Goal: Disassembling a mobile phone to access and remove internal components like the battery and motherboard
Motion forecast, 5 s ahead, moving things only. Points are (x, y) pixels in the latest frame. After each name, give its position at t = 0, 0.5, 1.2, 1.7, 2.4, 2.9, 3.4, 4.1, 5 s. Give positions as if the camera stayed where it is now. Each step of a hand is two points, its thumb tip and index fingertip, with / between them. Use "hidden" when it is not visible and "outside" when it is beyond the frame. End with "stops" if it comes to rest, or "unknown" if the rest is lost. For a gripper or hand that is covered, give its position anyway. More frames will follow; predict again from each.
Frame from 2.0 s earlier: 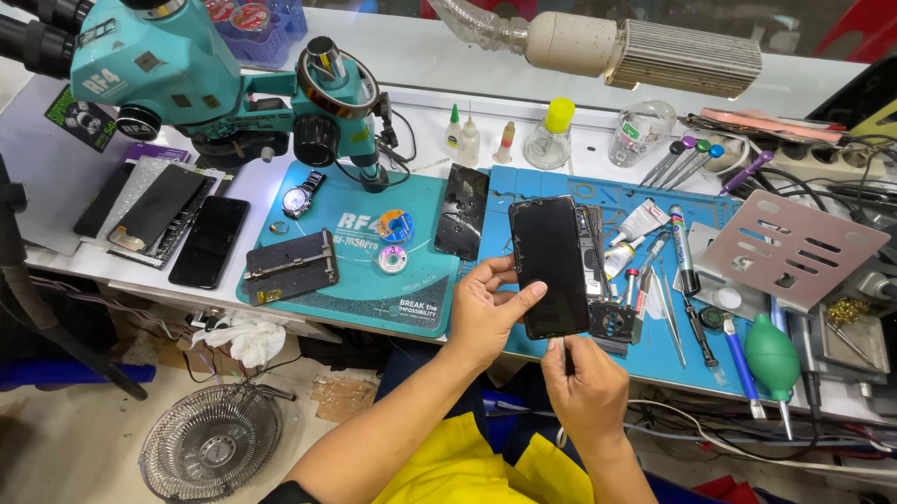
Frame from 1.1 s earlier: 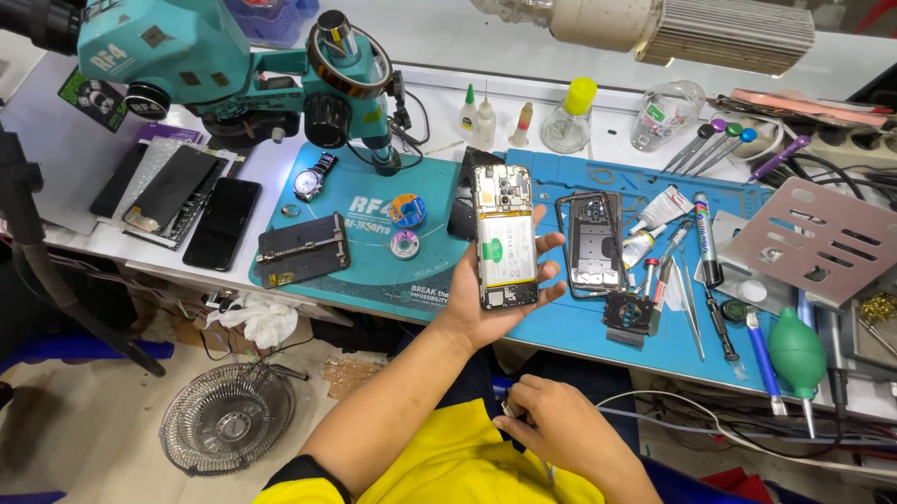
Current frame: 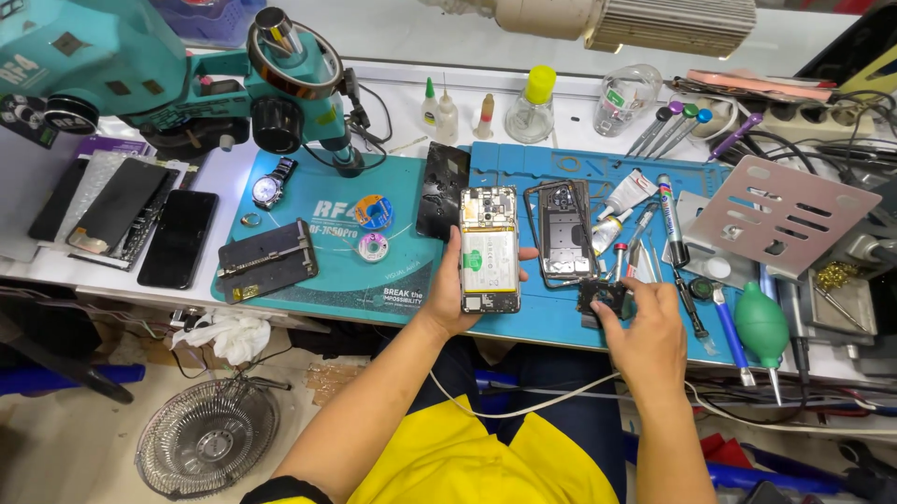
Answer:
opened smartphone with exposed battery: (489, 249) (507, 263) (502, 254) (486, 246) (457, 239) (462, 239) (472, 232) (464, 234) (463, 234)
black motherboard cover plate: (603, 300) (610, 296) (612, 299) (627, 304) (631, 301) (575, 245) stops
silver screwdriver with red cap: (618, 262) (618, 262) (618, 262) (618, 262) (618, 262) (618, 262) (644, 256) (545, 269) (544, 268)
left hand: (449, 225)/(517, 230) (482, 230)/(519, 256) (462, 235)/(523, 235) (442, 233)/(508, 224) (409, 232)/(466, 215) (417, 229)/(477, 217) (423, 222)/(498, 218) (421, 232)/(492, 218) (422, 231)/(489, 217)
right hand: (598, 307)/(625, 284) (621, 300)/(640, 293) (625, 296)/(641, 286) (655, 294)/(673, 276) (616, 315)/(650, 284) (637, 239)/(648, 221) (642, 271)/(670, 233) (557, 271)/(573, 277) (552, 269)/(567, 277)

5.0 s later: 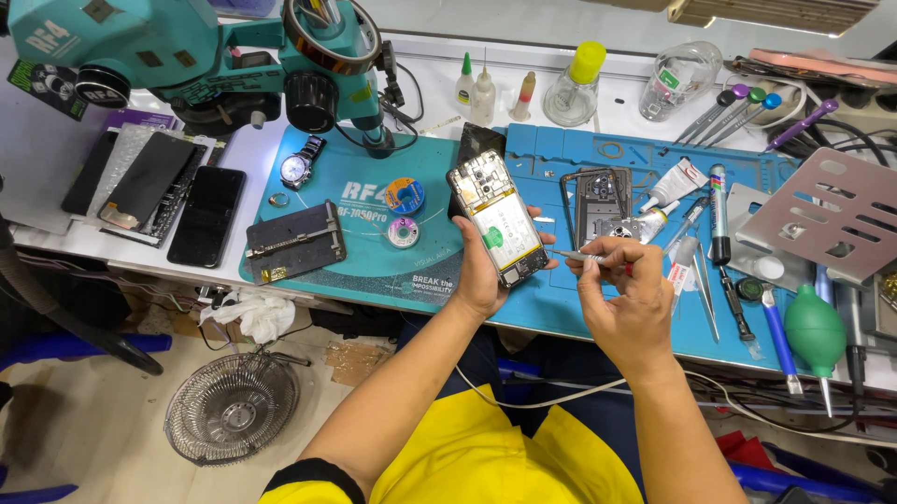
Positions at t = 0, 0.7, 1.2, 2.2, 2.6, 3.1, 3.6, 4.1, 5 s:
opened smartphone with exposed battery: (498, 218) (507, 216) (509, 209) (490, 207) (492, 206) (497, 206) (512, 199) stops
silver screwdriver with red cap: (589, 259) (596, 249) (594, 243) (596, 257) (574, 258) (569, 254) (584, 245) (586, 243) (589, 237)
left hand: (455, 214)/(525, 202) (469, 215)/(526, 195) (502, 212)/(528, 196) (509, 212)/(514, 191) (513, 212)/(519, 188) (520, 217)/(521, 187) (535, 211)/(535, 188) stops
right hand: (594, 259)/(610, 268) (596, 245)/(613, 243) (581, 248)/(610, 240) (607, 258)/(615, 260) (580, 257)/(587, 261) (565, 249)/(581, 263) (585, 252)/(600, 249) (576, 241)/(608, 245) (595, 232)/(615, 241)

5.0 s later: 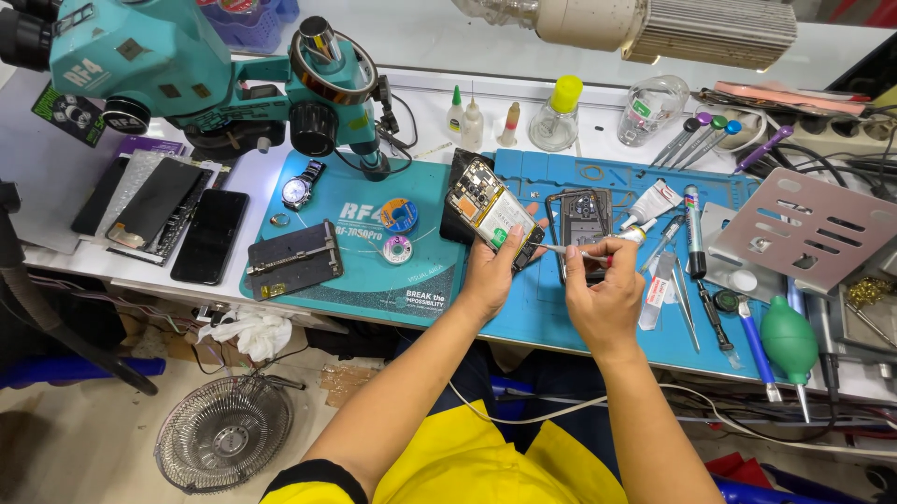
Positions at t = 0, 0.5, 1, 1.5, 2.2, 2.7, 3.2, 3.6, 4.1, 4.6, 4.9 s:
silver screwdriver with red cap: (569, 251) (570, 249) (569, 245) (571, 247) (573, 251) (570, 255) (574, 251) (579, 252) (584, 264) (571, 261) (572, 261)
right hand: (575, 246)/(593, 254) (573, 241)/(591, 254) (578, 239)/(593, 244) (564, 246)/(593, 248) (582, 249)/(600, 257) (567, 244)/(586, 259) (572, 253)/(594, 252) (581, 251)/(599, 254) (583, 258)/(594, 260) (570, 248)/(584, 269) (574, 249)/(588, 269)

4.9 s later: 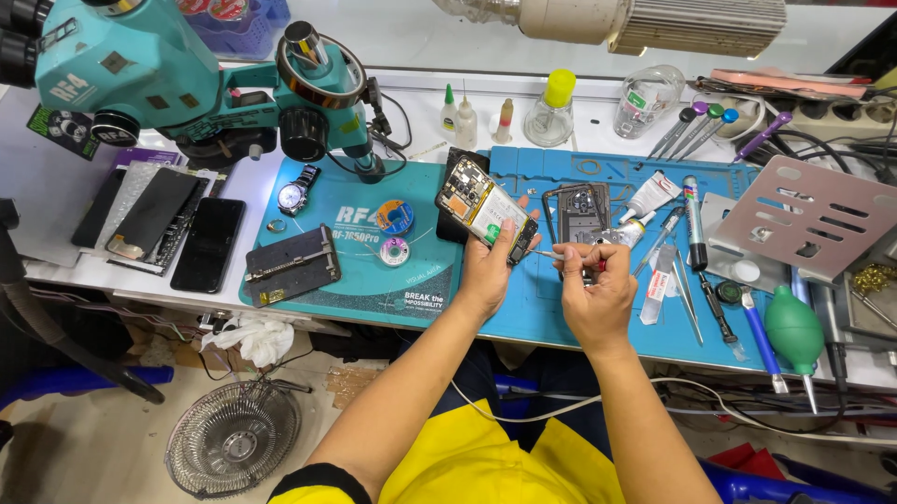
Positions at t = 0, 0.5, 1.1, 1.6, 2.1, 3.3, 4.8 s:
silver screwdriver with red cap: (569, 258) (565, 256) (558, 256) (564, 257) (570, 257) (548, 264) (559, 264)
left hand: (512, 222)/(507, 199) (512, 220)/(508, 199) (500, 218)/(504, 203) (510, 221)/(508, 201) (507, 220)/(505, 199) (501, 217)/(503, 195) (488, 213)/(501, 193)
right hand: (571, 246)/(586, 266) (561, 244)/(583, 260) (553, 257)/(574, 261) (571, 250)/(586, 258) (575, 252)/(589, 259) (519, 269)/(550, 269) (556, 257)/(577, 265)

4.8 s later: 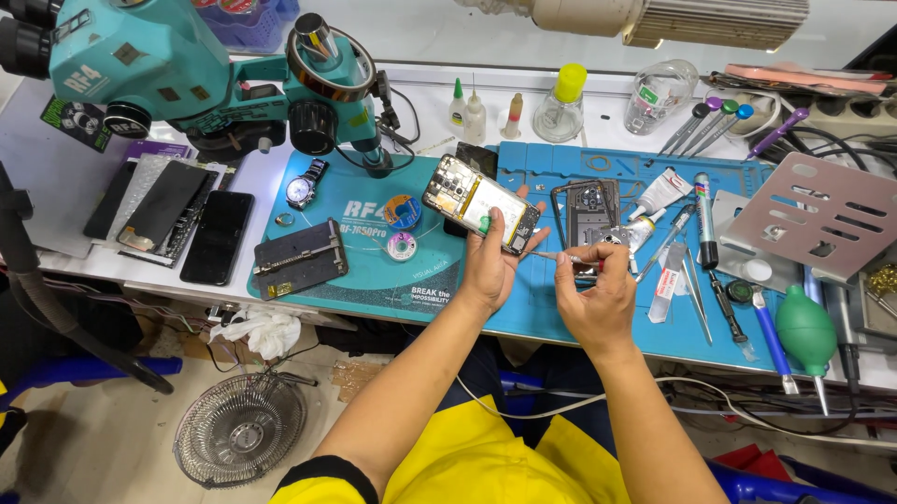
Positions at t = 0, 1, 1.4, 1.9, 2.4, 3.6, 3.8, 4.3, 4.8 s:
silver screwdriver with red cap: (566, 259) (564, 258) (562, 256) (569, 257) (574, 252) (587, 231) stops
left hand: (495, 207)/(509, 187) (495, 207)/(498, 185) (501, 211)/(508, 188) (500, 209)/(507, 188) (498, 209)/(504, 187) (511, 213)/(519, 192) stops
right hand: (564, 252)/(584, 261) (554, 255)/(578, 261) (562, 260)/(575, 262) (565, 251)/(579, 257) (575, 246)/(592, 249) (591, 218)/(608, 232) (586, 219)/(603, 233) (589, 222)/(607, 232) (577, 228)/(603, 231)

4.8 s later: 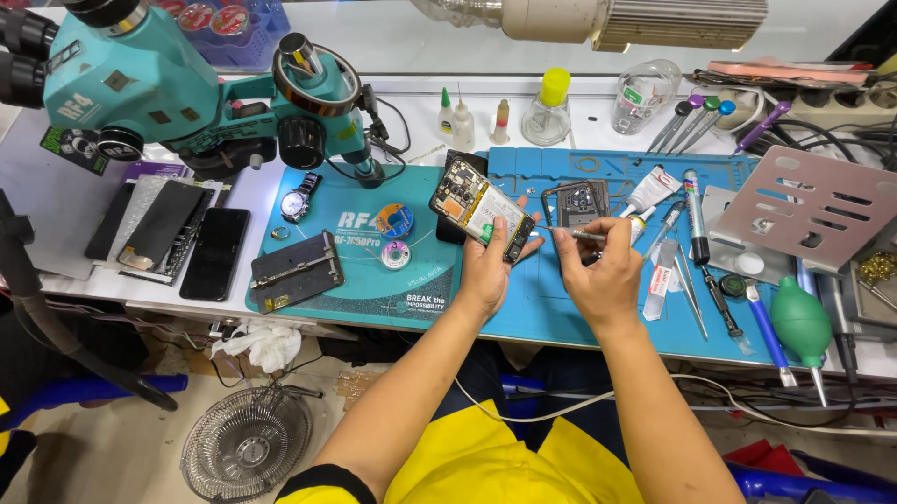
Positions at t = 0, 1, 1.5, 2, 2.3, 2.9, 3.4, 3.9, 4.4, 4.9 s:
silver screwdriver with red cap: (575, 235) (577, 237) (573, 230) (561, 244) (559, 246) (560, 246) (556, 247) (558, 255) stops
right hand: (564, 230)/(590, 232) (588, 232)/(600, 240) (581, 226)/(593, 233) (570, 239)/(582, 245) (565, 241)/(579, 247) (566, 241)/(580, 246) (561, 255)/(570, 250) (555, 248)/(573, 253) (547, 249)/(565, 256) (544, 256)/(567, 260)

